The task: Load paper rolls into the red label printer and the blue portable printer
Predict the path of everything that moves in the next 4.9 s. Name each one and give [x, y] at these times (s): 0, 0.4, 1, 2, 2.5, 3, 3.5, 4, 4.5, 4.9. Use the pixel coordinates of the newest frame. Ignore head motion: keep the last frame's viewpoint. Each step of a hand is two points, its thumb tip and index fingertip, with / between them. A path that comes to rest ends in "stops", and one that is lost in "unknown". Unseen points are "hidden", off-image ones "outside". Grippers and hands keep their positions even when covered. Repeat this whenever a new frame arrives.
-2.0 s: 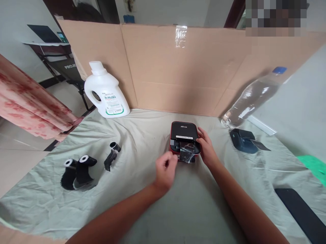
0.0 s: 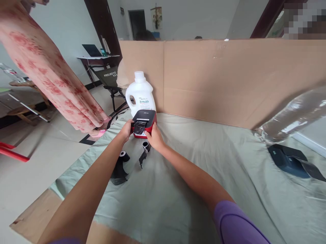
blue portable printer: [290, 161] [290, 161] [290, 161] [211, 164] [213, 165] [214, 165] [215, 165] [216, 161] [213, 160] [215, 161]
left hand: [134, 122]/[135, 123] [134, 124]/[136, 116] [194, 216]/[204, 195] [196, 219]/[203, 196] [192, 172]/[192, 170] [200, 159]/[199, 156] [199, 159]/[199, 154] [198, 160]/[200, 152] [198, 160]/[200, 152] [199, 161]/[203, 156]
right hand: [144, 131]/[153, 121] [184, 151]/[182, 143] unknown

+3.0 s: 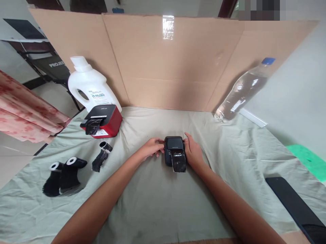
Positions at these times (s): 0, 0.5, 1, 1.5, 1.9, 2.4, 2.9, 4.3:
black paper roll with white core: [76, 163] [76, 163] [76, 163] [76, 163] [76, 163] [76, 163] [76, 163] [120, 146]
white paper roll with black strip: hidden hidden [174, 142] [172, 141] [178, 140] [179, 129] [69, 171] [86, 162]
left hand: [163, 148]/[165, 144] [163, 148]/[165, 143] [162, 149]/[165, 141] [162, 149]/[165, 141] [162, 149]/[168, 144] [171, 150]/[168, 137] [169, 155]/[164, 142] unknown
right hand: [186, 139]/[184, 133] [186, 140]/[182, 143] [184, 137]/[178, 133] [176, 147]/[176, 143] [180, 146]/[180, 142] [181, 135]/[180, 132] [56, 169]/[69, 161] [125, 151]/[122, 148]

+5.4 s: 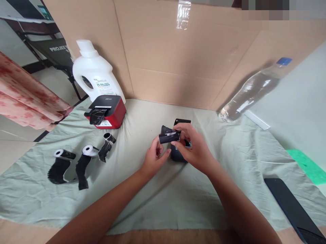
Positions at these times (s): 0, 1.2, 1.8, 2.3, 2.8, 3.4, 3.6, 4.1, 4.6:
black paper roll with white core: [169, 138] [180, 137] [180, 139] [182, 140] hidden hidden hidden hidden hidden
left hand: [169, 149]/[164, 139] [187, 159]/[178, 167] [189, 160]/[179, 168] [187, 172]/[182, 182] [187, 176]/[183, 187] [185, 175]/[180, 186] [185, 174]/[179, 184] [176, 144]/[170, 151] [177, 141]/[172, 138]
right hand: [175, 142]/[174, 130] [184, 140]/[184, 135] [185, 134]/[186, 129] [189, 135]/[187, 130] [190, 144]/[185, 139] [186, 142]/[184, 132] [186, 142]/[184, 133] [186, 143]/[184, 133] [186, 143]/[187, 132]

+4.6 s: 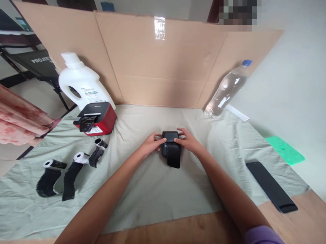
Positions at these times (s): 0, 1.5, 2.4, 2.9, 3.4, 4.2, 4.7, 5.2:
red label printer: [97, 119] [97, 119] [97, 119] [99, 118] [126, 113] [172, 137] stops
blue portable printer: [171, 144] [226, 127] [222, 126] stops
left hand: [166, 138]/[162, 137] [225, 127]/[221, 120] [186, 164]/[186, 161] [83, 114]/[86, 116] [111, 112]/[111, 104] [165, 153]/[158, 131] [165, 152]/[161, 141] [165, 152]/[161, 141]
right hand: [175, 139]/[175, 130] [240, 122]/[231, 124] [185, 142]/[182, 142] [101, 135]/[110, 112] [121, 129]/[139, 102] [169, 155]/[188, 129] [171, 155]/[184, 132] [170, 155]/[187, 130]

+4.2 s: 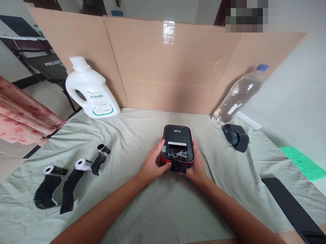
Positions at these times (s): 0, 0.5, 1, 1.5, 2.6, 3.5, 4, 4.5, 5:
black paper roll with white core: [56, 171] [56, 171] [56, 171] [56, 171] [56, 171] [56, 171] [53, 171] [40, 159] [115, 149]
glossy black paper roll: hidden hidden hidden [175, 144] [180, 133] [91, 126] [94, 137] stops
left hand: [170, 163]/[164, 139] [170, 163]/[166, 150] [171, 163]/[166, 150] [168, 162]/[166, 149] [170, 164]/[167, 149] [166, 159]/[169, 147] [171, 163]/[167, 146] [173, 163]/[169, 146] [170, 164]/[167, 149]
right hand: [174, 166]/[195, 138] [176, 166]/[191, 141] [176, 167]/[195, 139] [196, 145]/[188, 139] [180, 126]/[181, 135] [90, 130]/[91, 126] [40, 167]/[50, 160] [33, 166]/[40, 156] unknown

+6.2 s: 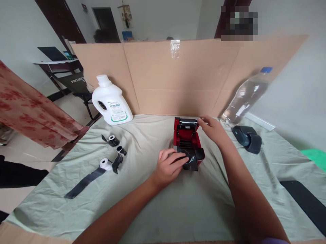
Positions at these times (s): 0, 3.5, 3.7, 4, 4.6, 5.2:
red label printer: [187, 142] [119, 127] stops
thin black paper roll: [121, 150] [121, 150] [121, 150] [115, 150] [116, 159] [119, 160]
left hand: [179, 162]/[188, 159] [105, 124]/[112, 129] [107, 138]/[106, 144] [115, 151]/[118, 146] [118, 162]/[121, 159] [151, 171]/[154, 158]
right hand: [199, 119]/[198, 121] [119, 137]/[125, 118] [136, 135]/[141, 121] [185, 139]/[187, 131] [216, 149]/[218, 143] [242, 135]/[253, 130]

